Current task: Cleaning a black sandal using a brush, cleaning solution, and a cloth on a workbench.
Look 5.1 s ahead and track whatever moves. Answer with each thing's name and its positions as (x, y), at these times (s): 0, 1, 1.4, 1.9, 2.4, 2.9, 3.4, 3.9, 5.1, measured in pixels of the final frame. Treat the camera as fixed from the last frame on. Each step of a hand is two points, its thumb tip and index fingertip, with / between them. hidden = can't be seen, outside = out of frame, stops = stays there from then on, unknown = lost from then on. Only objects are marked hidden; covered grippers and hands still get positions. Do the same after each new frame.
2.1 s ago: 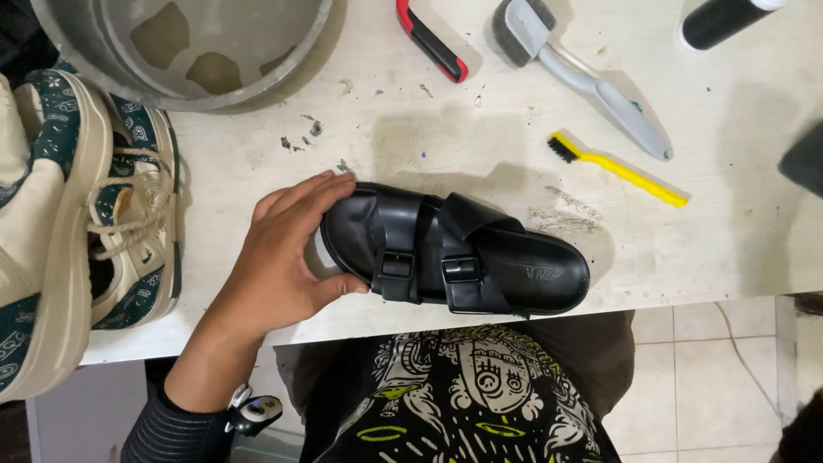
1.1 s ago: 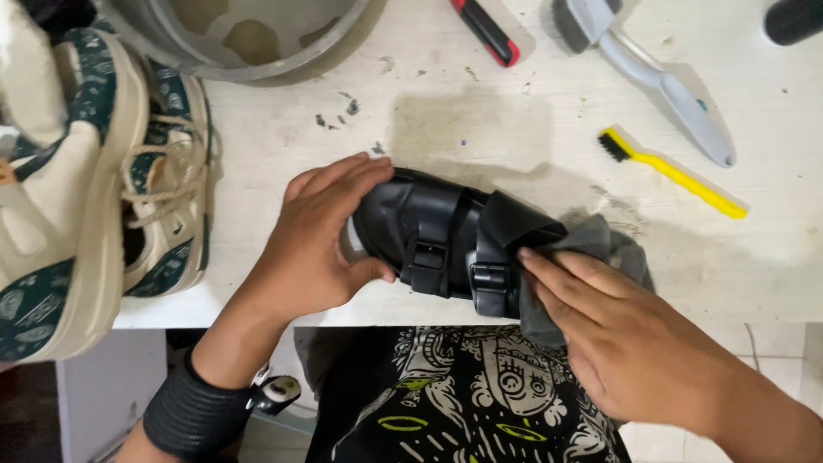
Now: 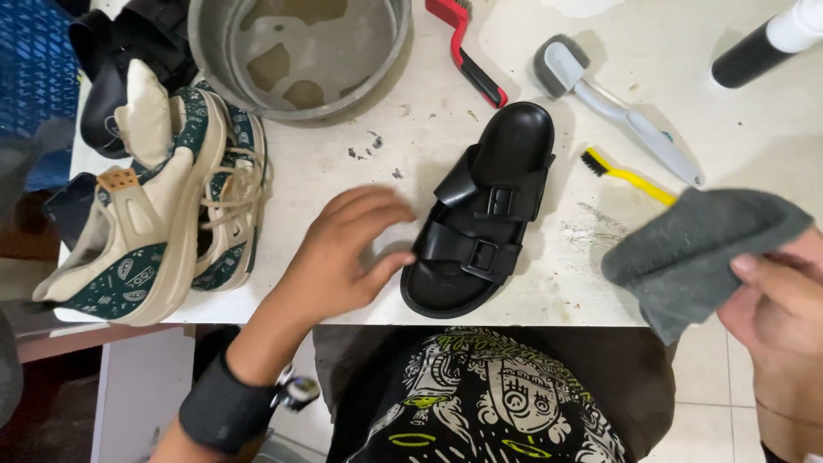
black buckled sandal: (478, 212) (499, 218) (529, 210) (526, 216) (527, 218) (523, 213) stops
dark grey cloth: (701, 255) (621, 286) (555, 302) (570, 308) (581, 304) (590, 300) (590, 295) (591, 295) (665, 309)
left hand: (419, 261)/(419, 217) (476, 265)/(527, 199) (517, 274)/(567, 206) (513, 268)/(565, 202) (506, 260)/(570, 197) (509, 261)/(567, 191) (510, 255)/(564, 198) (511, 249)/(555, 195) (508, 250)/(556, 199)
right hand: (739, 262)/(731, 206) (625, 309)/(636, 281) (494, 343)/(500, 294) (544, 359)/(519, 323) (499, 320)/(499, 284) (521, 357)/(509, 303) (531, 339)/(504, 285) (538, 311)/(510, 283) (708, 264)/(722, 257)

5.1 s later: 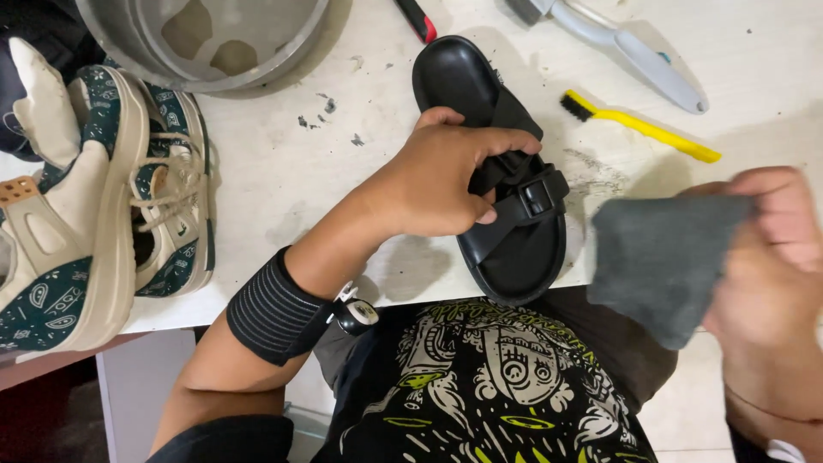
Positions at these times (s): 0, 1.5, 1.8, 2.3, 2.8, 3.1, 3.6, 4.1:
black buckled sandal: (494, 171) (490, 166) (495, 164) (489, 166) (490, 166) (489, 167) (487, 170) (472, 198)
dark grey cloth: (666, 261) (651, 296) (605, 282) (586, 278) (556, 296) (579, 285) (622, 263) (670, 238)
left hand: (486, 215)/(535, 150) (484, 209)/(538, 166) (487, 210)/(540, 173) (522, 233)/(533, 178) (525, 231)/(533, 178) (522, 227)/(533, 176) (521, 233)/(528, 180) (462, 188)/(522, 139)
right hand: (714, 206)/(730, 196) (682, 245)/(685, 227) (596, 246)/(599, 241) (570, 236)/(564, 231) (558, 284)/(555, 281) (539, 310)/(535, 302) (502, 319)/(504, 326) (769, 168)/(759, 160)

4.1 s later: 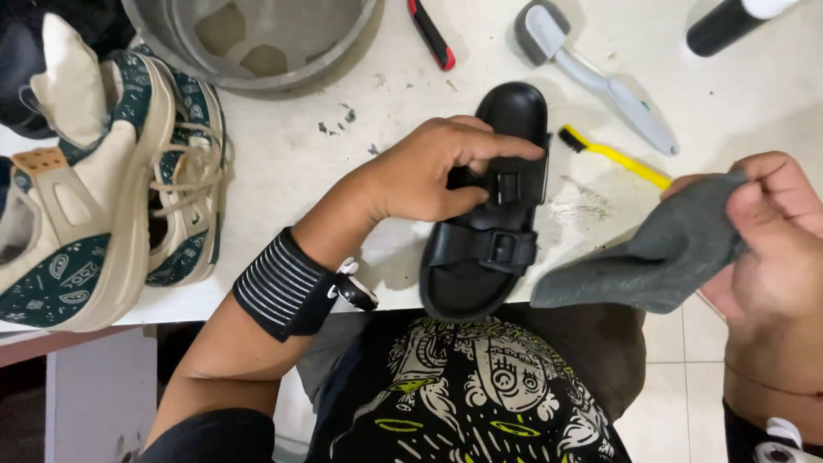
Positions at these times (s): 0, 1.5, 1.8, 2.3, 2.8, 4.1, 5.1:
black buckled sandal: (489, 203) (488, 223) (462, 226) (452, 231) (449, 238) (451, 227) (498, 239)
dark grey cloth: (658, 251) (648, 241) (496, 226) (586, 253) (558, 281) (563, 265) (549, 234)
left hand: (479, 194)/(540, 153) (478, 277)/(481, 166) (470, 261)/(456, 154) (426, 246)/(483, 181) (449, 247)/(477, 183) (425, 237)/(442, 215) (486, 242)/(525, 208)
right hand: (743, 193)/(733, 188) (683, 210)/(711, 192) (499, 263)/(494, 217) (599, 259)/(607, 206) (547, 255)/(537, 230) (552, 255)/(546, 217) (529, 276)/(528, 268)

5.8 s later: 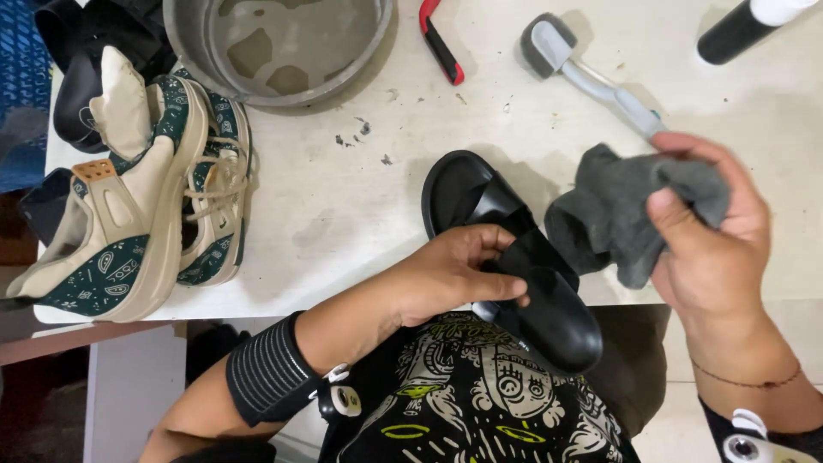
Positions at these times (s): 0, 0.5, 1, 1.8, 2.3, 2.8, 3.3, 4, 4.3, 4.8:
black buckled sandal: (512, 260) (510, 266) (509, 267) (510, 274) (513, 263) (503, 252) (498, 247) stops
dark grey cloth: (625, 212) (559, 254) (557, 250) (729, 241) (785, 172) stops
grey long-handled sponge brush: (612, 95) (612, 95) (612, 95) (612, 95) (612, 95) (619, 82) (659, 201) (656, 198) (657, 190) (639, 210)
left hand: (523, 291)/(528, 266) (520, 316)/(550, 274) (501, 336)/(539, 294) (500, 299)/(528, 313) (514, 297)/(545, 288) (497, 316)/(539, 271) (505, 332)/(546, 266) (438, 249)/(543, 251) (423, 241)/(547, 252) (418, 246)/(542, 238)
right hand: (649, 195)/(668, 146) (555, 275)/(550, 256) (566, 289)/(547, 268) (786, 185)/(787, 176) (656, 141)/(659, 96) (612, 93)/(586, 72) (616, 230)/(597, 247) (616, 223)/(595, 231) (614, 216)/(596, 232) (595, 242)/(576, 244)

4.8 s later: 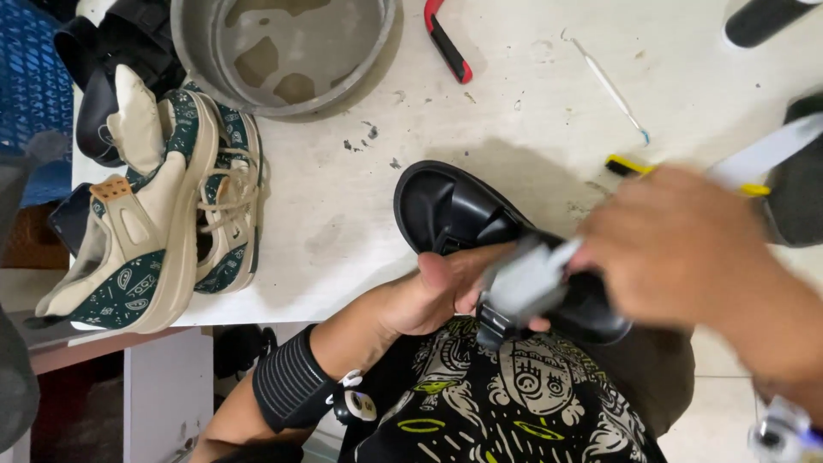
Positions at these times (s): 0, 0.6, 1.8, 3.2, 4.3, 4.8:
black buckled sandal: (508, 252) (507, 244) (506, 177) (474, 156) (465, 142) (467, 144)
grey long-handled sponge brush: (656, 210) (669, 186) (732, 103) (713, 122) (649, 160) (654, 169)
left hand: (423, 257)/(553, 240) (413, 247)/(550, 244) (387, 193)/(548, 163) (385, 161)/(545, 142) (383, 143)/(540, 137) (386, 140)/(543, 136)
right hand: (609, 242)/(589, 245) (623, 218)/(604, 235) (677, 117)/(674, 119) (671, 144)/(626, 146) (597, 163)/(596, 174) (608, 180)/(598, 196)

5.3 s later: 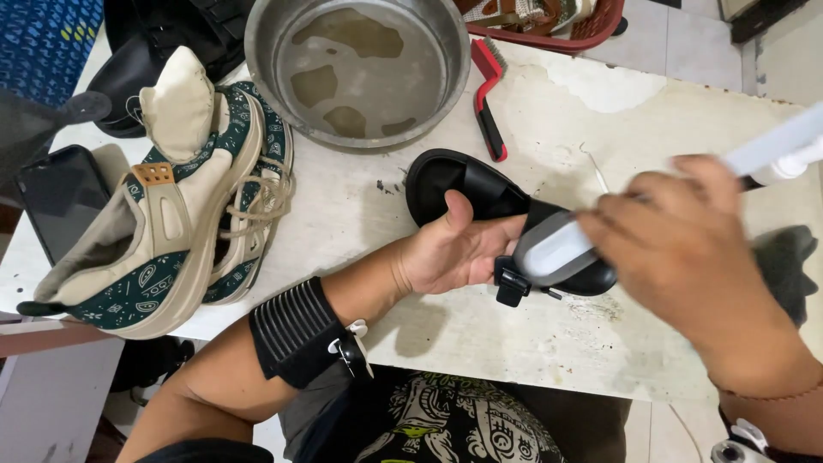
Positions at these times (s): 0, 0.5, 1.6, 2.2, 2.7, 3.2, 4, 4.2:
black buckled sandal: (512, 221) (508, 218) (501, 212) (495, 212) (497, 216) (489, 215) stops
grey long-handled sponge brush: (682, 193) (654, 179) (648, 221) (663, 200) (672, 208) (647, 218) (724, 235) (744, 239)
left hand: (451, 193)/(563, 229) (455, 191)/(556, 223) (451, 182)/(562, 217) (448, 179)/(559, 205) (450, 187)/(563, 211) (448, 177)/(561, 208) (437, 181)/(559, 207) (436, 180)/(554, 203)
right hand: (595, 214)/(580, 220) (587, 197)/(572, 213) (571, 212)/(568, 224) (617, 191)/(591, 201) (631, 199)/(604, 205) (615, 211)/(579, 226) unknown

